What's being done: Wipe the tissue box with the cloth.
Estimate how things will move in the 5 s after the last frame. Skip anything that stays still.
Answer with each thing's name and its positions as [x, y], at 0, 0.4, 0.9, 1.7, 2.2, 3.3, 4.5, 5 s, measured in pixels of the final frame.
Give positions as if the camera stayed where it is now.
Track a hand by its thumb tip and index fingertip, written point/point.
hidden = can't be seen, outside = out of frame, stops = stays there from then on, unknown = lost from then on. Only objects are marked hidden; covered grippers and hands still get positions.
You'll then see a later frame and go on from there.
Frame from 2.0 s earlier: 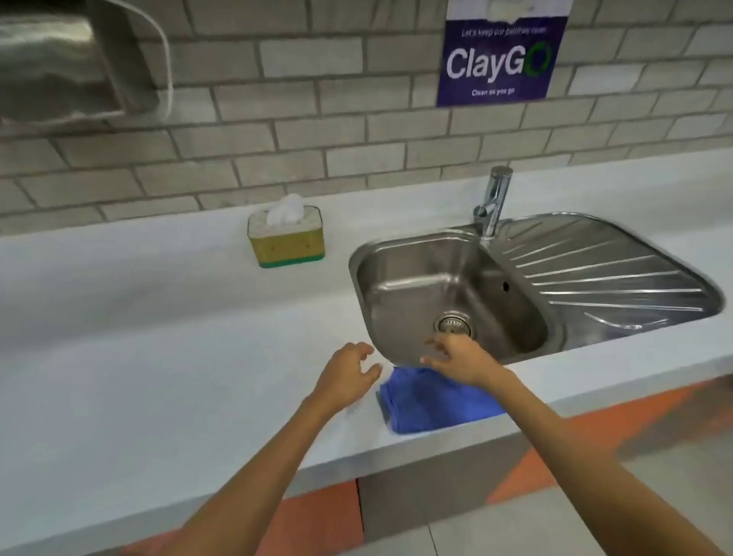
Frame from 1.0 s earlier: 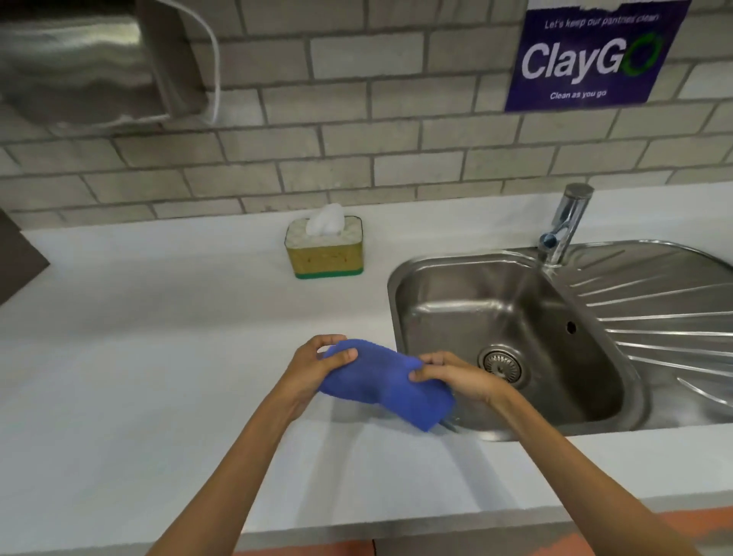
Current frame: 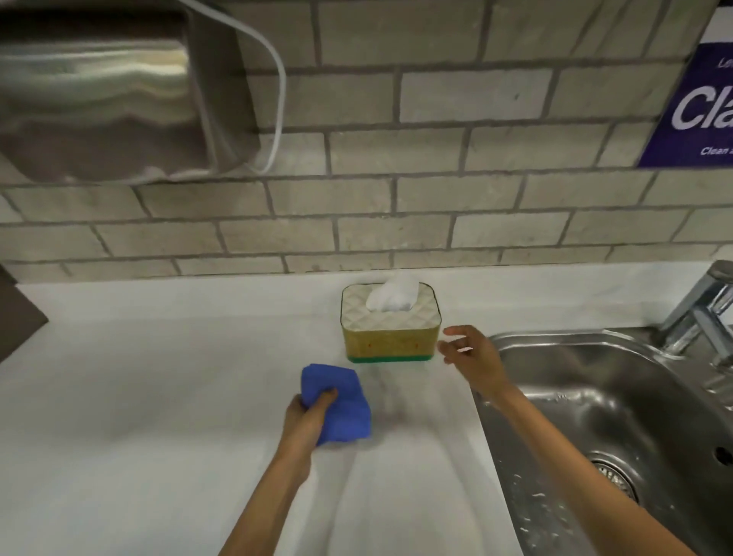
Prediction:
blue cloth: [338, 404] [328, 333] [334, 343] [330, 444] [330, 423] [359, 407] [433, 413] [410, 411]
yellow and green tissue box: [391, 323] [391, 322] [393, 342] [412, 443] [412, 420] [411, 408] stops
left hand: [331, 393]/[336, 396] [324, 326]/[311, 330] [344, 331]/[328, 339] [338, 397]/[321, 408] [329, 375]/[321, 395] [372, 405]/[347, 372] [456, 423]/[433, 399] [429, 422]/[405, 391]
right hand: [438, 342]/[443, 334] [432, 328]/[434, 316] [436, 345]/[437, 332] [469, 478]/[471, 399] [462, 468]/[464, 372] [452, 460]/[451, 369] stops

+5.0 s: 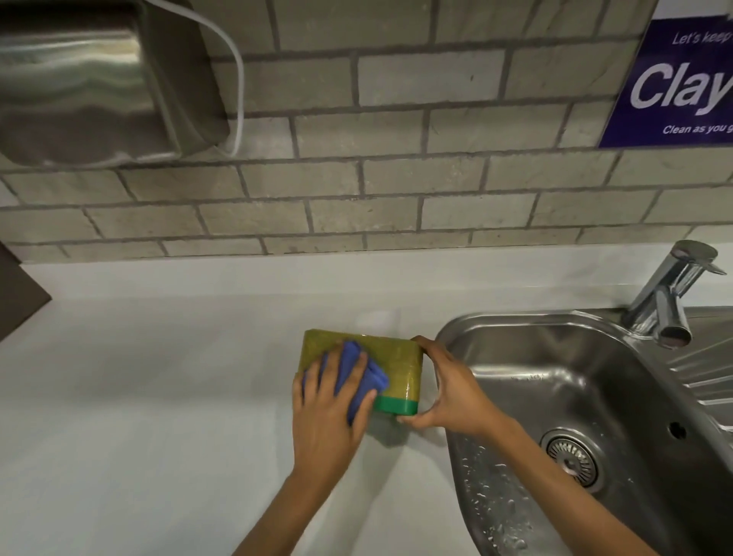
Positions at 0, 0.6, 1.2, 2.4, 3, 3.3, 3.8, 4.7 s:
blue cloth: [353, 374] [321, 347] [297, 427] [295, 367] [317, 444] [332, 423] [289, 379] [291, 396]
yellow and green tissue box: [361, 370] [362, 373] [352, 391] [354, 375] [349, 368] [350, 367] [361, 371] [365, 392]
left hand: [371, 385]/[357, 360] [339, 349]/[308, 321] [288, 394]/[292, 408] [322, 356]/[310, 354] [330, 402]/[317, 412] [356, 388]/[333, 408] [312, 368]/[300, 379] [303, 361]/[303, 396]
right hand: [396, 418]/[405, 338] [390, 423]/[405, 341] [382, 453]/[392, 390] [430, 353]/[425, 346] [366, 306]/[374, 298] [374, 316]/[379, 327] [417, 362]/[414, 365] [419, 374]/[421, 352]

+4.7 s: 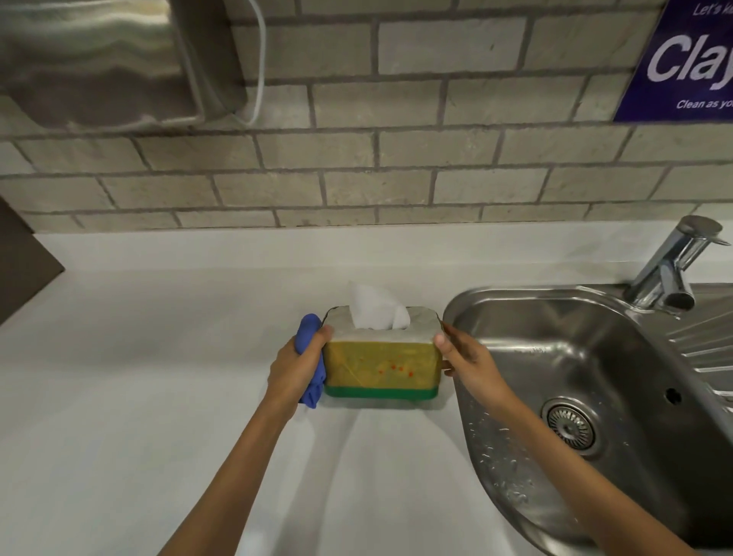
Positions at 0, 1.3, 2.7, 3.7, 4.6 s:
blue cloth: [312, 358] [347, 302] [384, 308] [400, 328] [395, 333]
yellow and green tissue box: [381, 354] [377, 325] stops
left hand: [323, 325]/[322, 358] [367, 307]/[349, 285] [416, 312]/[402, 293] [426, 351]/[420, 329] [425, 355]/[418, 333]
right hand: [435, 337]/[434, 319] [410, 365]/[417, 298] [409, 363]/[420, 295] [407, 365]/[419, 301] [408, 367]/[420, 305]

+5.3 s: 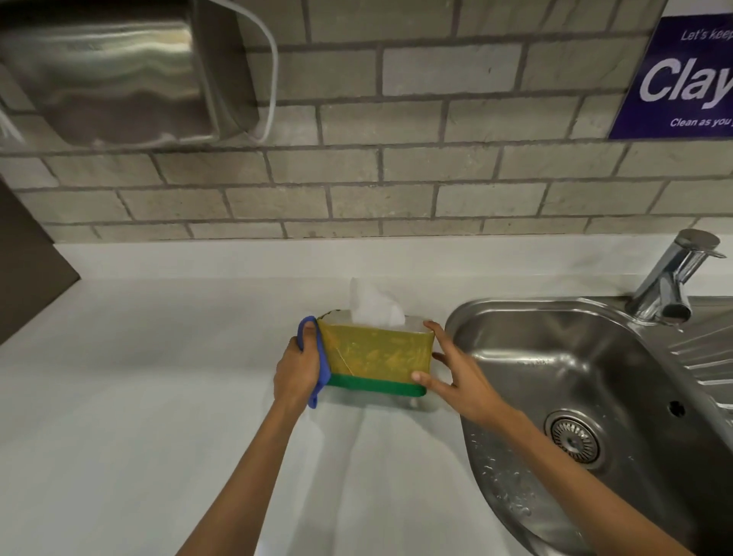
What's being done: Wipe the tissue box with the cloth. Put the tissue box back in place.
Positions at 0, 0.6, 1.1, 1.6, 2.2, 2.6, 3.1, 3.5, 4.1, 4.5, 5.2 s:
blue cloth: [317, 361] [328, 370] [366, 405] [376, 473] [475, 442] [528, 540] outside outside outside hidden hidden
yellow and green tissue box: [373, 354] [375, 348] [377, 349] [376, 355] [376, 355] [376, 355] [376, 355] [376, 355] [375, 355] [373, 319] [373, 281]
left hand: [306, 322]/[315, 344] [314, 337]/[323, 349] [360, 365]/[383, 382] [369, 422]/[400, 458] [492, 514]/[477, 477] [523, 547]/[506, 539] outside/[472, 524] [403, 432]/[380, 419] [319, 332]/[306, 325] [328, 313]/[332, 309] [333, 282]/[337, 275]
right hand: [406, 377]/[420, 320] [409, 390]/[433, 339] [423, 358]/[432, 335] [420, 508]/[407, 479] [529, 426]/[536, 428] outside outside/[637, 528] [505, 436]/[502, 416] [411, 357]/[431, 351] [414, 316]/[425, 309] [413, 275]/[415, 270]

